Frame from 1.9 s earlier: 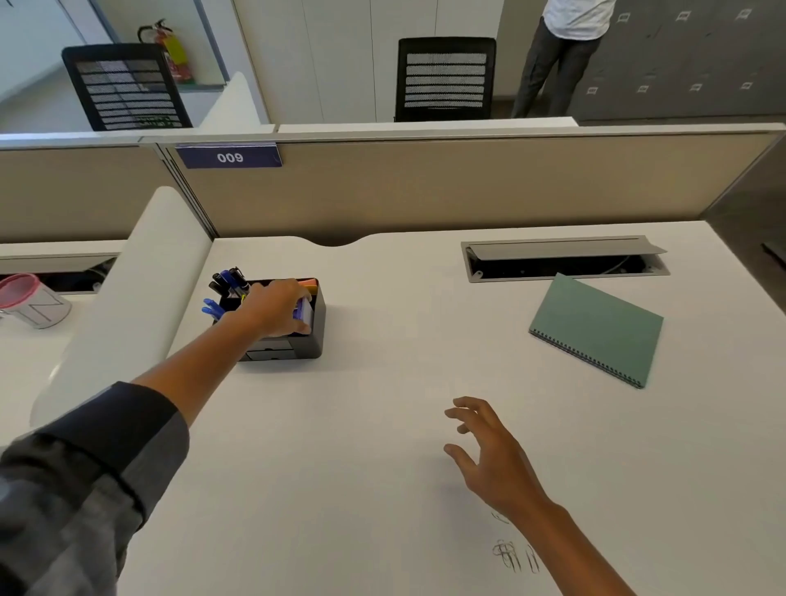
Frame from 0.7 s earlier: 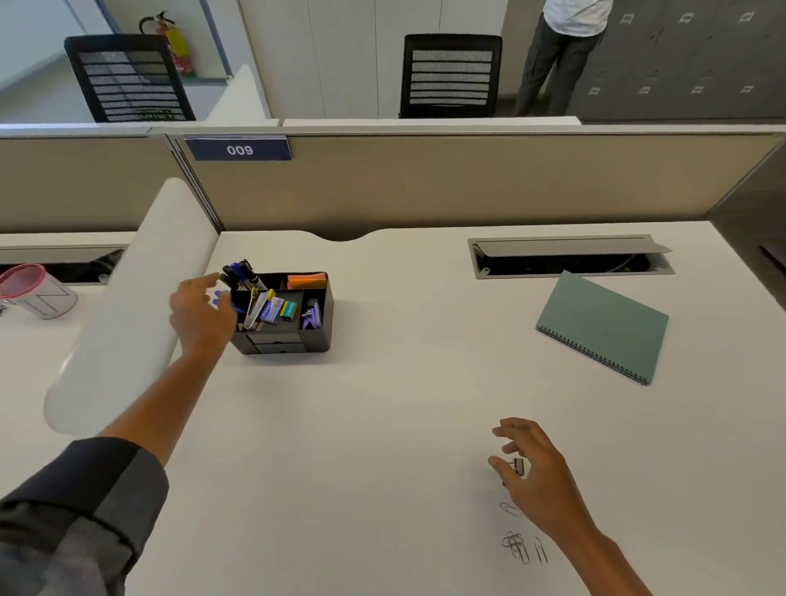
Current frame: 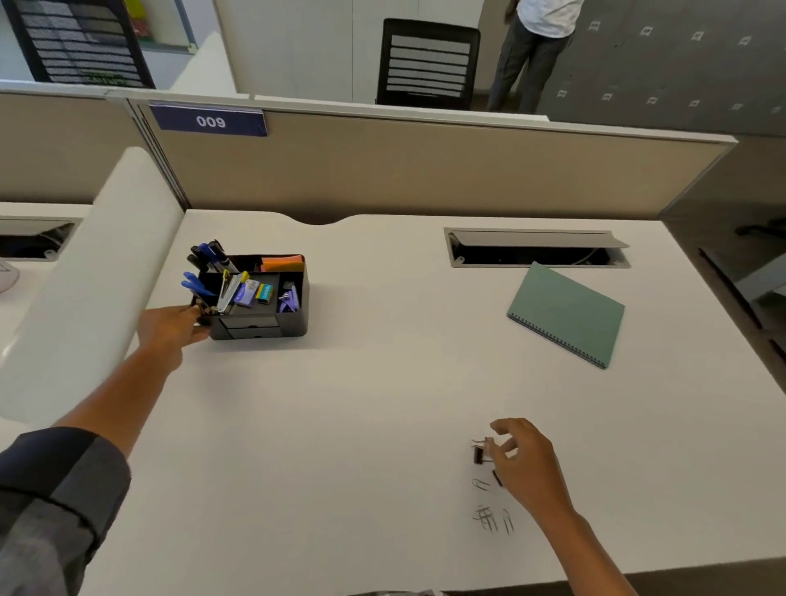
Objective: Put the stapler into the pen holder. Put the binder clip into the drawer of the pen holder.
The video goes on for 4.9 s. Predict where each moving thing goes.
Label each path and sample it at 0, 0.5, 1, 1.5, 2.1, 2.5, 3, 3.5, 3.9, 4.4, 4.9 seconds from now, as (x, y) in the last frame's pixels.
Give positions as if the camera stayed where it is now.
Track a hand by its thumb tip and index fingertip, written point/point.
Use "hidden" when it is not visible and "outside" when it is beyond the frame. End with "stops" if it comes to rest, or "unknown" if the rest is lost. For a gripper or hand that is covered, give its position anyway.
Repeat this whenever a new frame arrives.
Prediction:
clear plastic drawer: (254, 332) (254, 332) (254, 332) (254, 332) (261, 331) (263, 332) (264, 340) (265, 346) stops
black binder clip: hidden (523, 491) (523, 491) (523, 491) (523, 491) (523, 491) (523, 491) (529, 493) (534, 495) (541, 498) (412, 410)
left hand: (201, 313)/(201, 313) (257, 354)/(258, 357) (264, 349)/(262, 345) (265, 343)/(273, 341) (263, 331)/(266, 341) (263, 330)/(263, 338) (257, 341)/(254, 342) (259, 348)/(257, 351) (254, 339)/(256, 353) (271, 375)/(274, 383) (376, 422)/(376, 413)
right hand: (489, 444)/(490, 430) (532, 471)/(533, 460) (517, 467)/(522, 458) (511, 468)/(516, 464) (514, 472)/(519, 472) (511, 469)/(516, 469) (521, 470)/(526, 465) (517, 494)/(523, 473) (529, 493)/(527, 476) (529, 514)/(535, 508) (413, 423)/(424, 411)

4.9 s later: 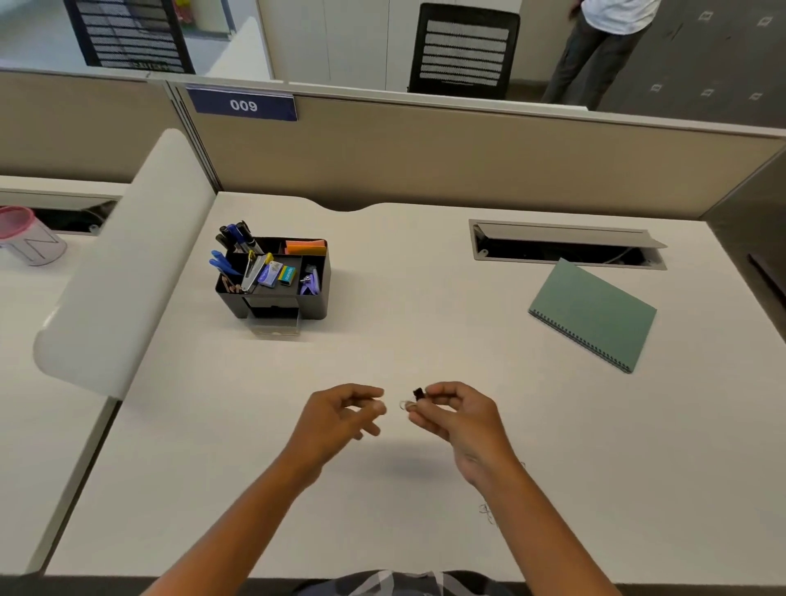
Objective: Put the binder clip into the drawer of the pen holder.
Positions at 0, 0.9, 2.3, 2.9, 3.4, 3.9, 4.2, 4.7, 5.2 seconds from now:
black binder clip: (416, 396) (269, 319) (287, 322) (287, 322) (287, 322) hidden hidden hidden hidden
black binder clip: hidden hidden (509, 472) (454, 431) (396, 391) (268, 320) hidden hidden hidden
left hand: (381, 405)/(381, 396) (263, 324)/(259, 333) (331, 390)/(333, 393) (441, 430)/(441, 417) (395, 402)/(398, 387) (272, 319)/(260, 319) (287, 318)/(272, 312) (277, 330)/(265, 327) (297, 370)/(293, 363)
right hand: (417, 409)/(429, 398) (444, 414)/(451, 398) (507, 482)/(510, 467) (458, 432)/(465, 420) (418, 402)/(429, 388) (457, 420)/(459, 414) (467, 437)/(467, 430) (518, 443)/(521, 438) (502, 464)/(507, 463)

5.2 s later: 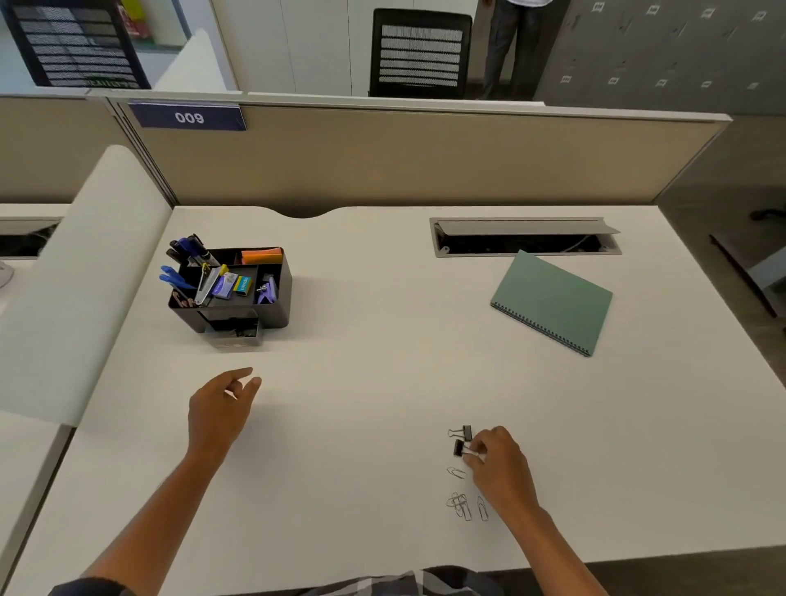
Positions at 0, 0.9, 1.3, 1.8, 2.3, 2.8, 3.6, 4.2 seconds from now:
black binder clip: (461, 449) (412, 429) (371, 407) (235, 331) hidden hidden hidden hidden
black binder clip: (465, 433) (465, 433) (465, 433) (465, 432) (465, 432) (465, 431) (445, 424) (387, 414)
left hand: (256, 380)/(252, 374) (399, 438)/(402, 414) (369, 415)/(370, 402) (235, 337)/(226, 335) (235, 330)/(216, 328) (243, 355)/(238, 347) (352, 415)/(353, 413) (369, 411)/(370, 412)
right hand: (468, 456)/(472, 455) (432, 438)/(430, 439) (397, 421)/(395, 420) (421, 428)/(419, 430) (445, 434)/(440, 436) (471, 443)/(470, 428) (447, 435)/(449, 430) (389, 420)/(389, 410)

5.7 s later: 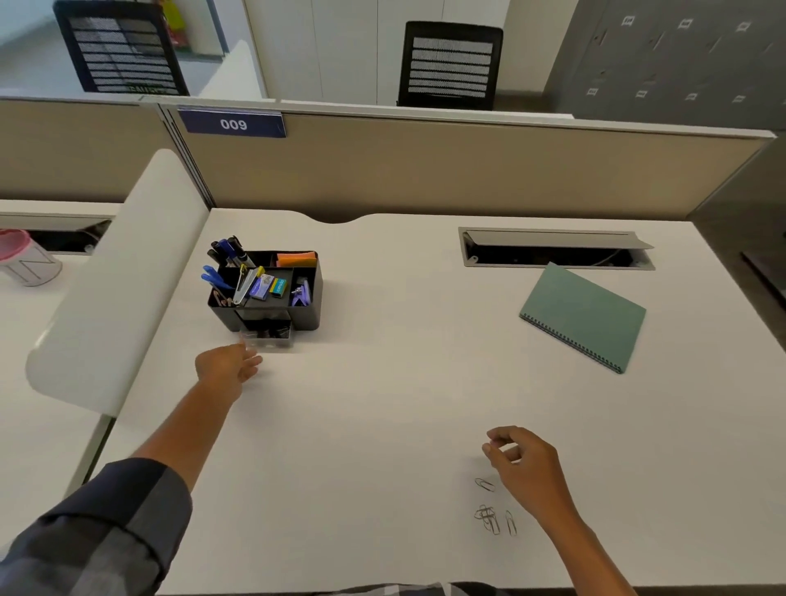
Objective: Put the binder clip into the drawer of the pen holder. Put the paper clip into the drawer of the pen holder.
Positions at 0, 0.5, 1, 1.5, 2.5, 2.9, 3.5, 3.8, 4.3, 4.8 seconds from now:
metal paper clip: (484, 484) (484, 484) (484, 484) (484, 484) (484, 484) (484, 484) (483, 481) (481, 484) (433, 432) (390, 408)
left hand: (247, 347)/(250, 351) (249, 325)/(268, 329) (256, 322)/(269, 322) (263, 317)/(273, 316) (268, 341)/(271, 330) (266, 346)/(270, 340) (290, 374)/(294, 371) (316, 395)/(326, 386) (418, 429)/(417, 423) (381, 407)/(380, 410)
right hand: (488, 449)/(488, 441) (491, 452)/(490, 445) (490, 453)/(489, 445) (487, 454)/(486, 447) (488, 457)/(488, 452) (495, 459)/(495, 454) (489, 486)/(495, 488) (498, 485)/(494, 486) (441, 436)/(444, 439) (415, 428)/(419, 405)

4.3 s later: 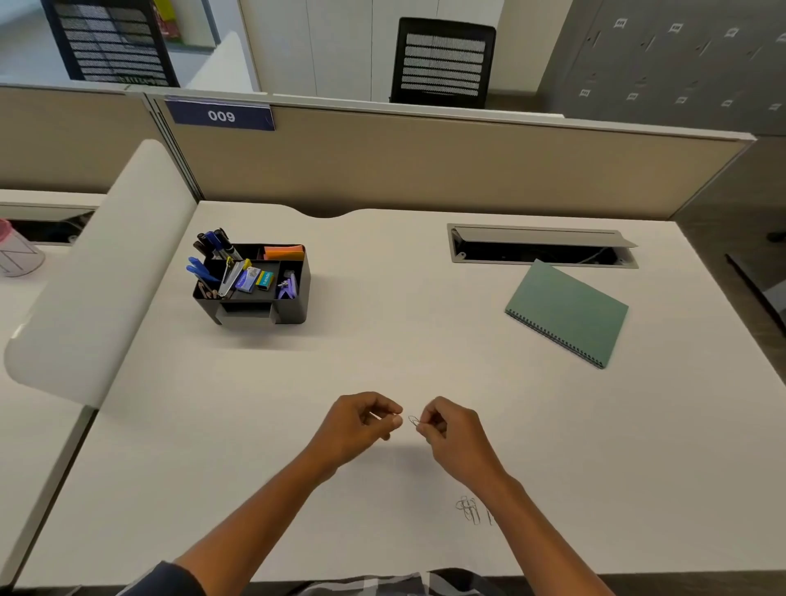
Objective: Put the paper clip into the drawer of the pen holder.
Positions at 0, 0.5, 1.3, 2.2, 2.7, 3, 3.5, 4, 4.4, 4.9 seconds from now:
metal paper clip: (415, 423) (373, 399) hidden hidden hidden hidden hidden hidden hidden hidden
metal paper clip: (489, 515) (489, 515) (489, 515) (490, 509) (441, 438) (404, 413) (280, 338) hidden hidden hidden
left hand: (400, 419)/(399, 414) (364, 398)/(362, 401) (243, 305)/(239, 306) (293, 354)/(294, 356) (396, 420)/(395, 414) (396, 413)/(393, 413) (281, 340)/(280, 346) (246, 309)/(246, 310) (235, 321)/(239, 322) (270, 345)/(268, 349)
right hand: (423, 427)/(426, 430) (397, 419)/(401, 396) (472, 449)/(475, 432) (492, 512)/(503, 509) (449, 442)/(447, 443) (418, 412)/(412, 412) (407, 411)/(408, 386) (440, 433)/(441, 414) (468, 484)/(480, 486) (472, 509)/(488, 503)

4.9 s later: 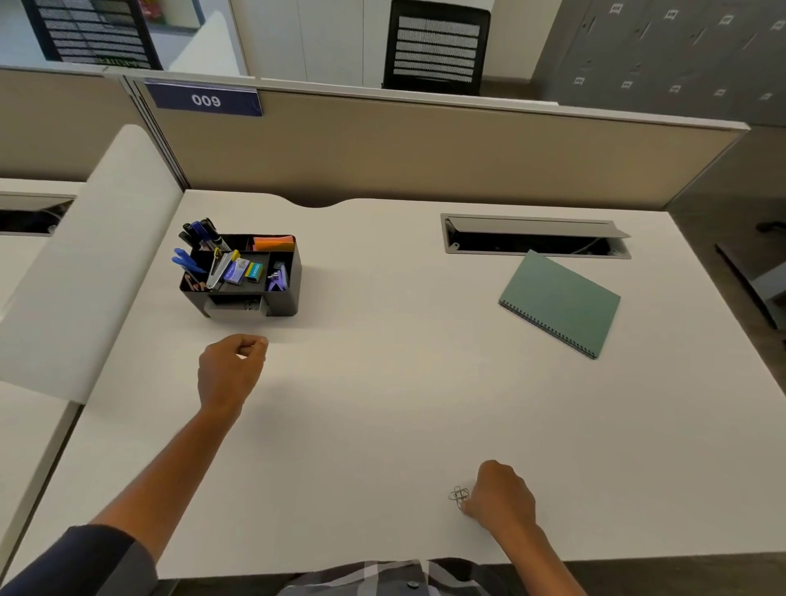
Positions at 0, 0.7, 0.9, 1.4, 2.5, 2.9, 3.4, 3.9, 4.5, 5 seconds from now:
metal paper clip: (465, 499) (453, 456) (417, 425) (366, 382) hidden hidden hidden hidden hidden hidden
metal paper clip: (458, 495) (458, 495) (458, 495) (458, 495) (456, 496) (455, 497) (458, 492) (404, 446) (292, 345) hidden
left hand: (260, 339)/(259, 343) (318, 353)/(319, 358) (379, 397)/(379, 394) (359, 379)/(361, 384) (235, 308)/(239, 314) (292, 363)/(295, 368) (304, 370)/(308, 372) (394, 437)/(395, 431) (286, 347)/(284, 348) (236, 297)/(228, 296)
right hand: (465, 500)/(481, 494) (460, 464)/(464, 465) (422, 429)/(426, 429) (386, 397)/(384, 385) (447, 483)/(457, 484) (463, 491)/(467, 492) (465, 500)/(467, 498) (413, 447)/(413, 448) (391, 426)/(389, 415) (427, 443)/(428, 437)

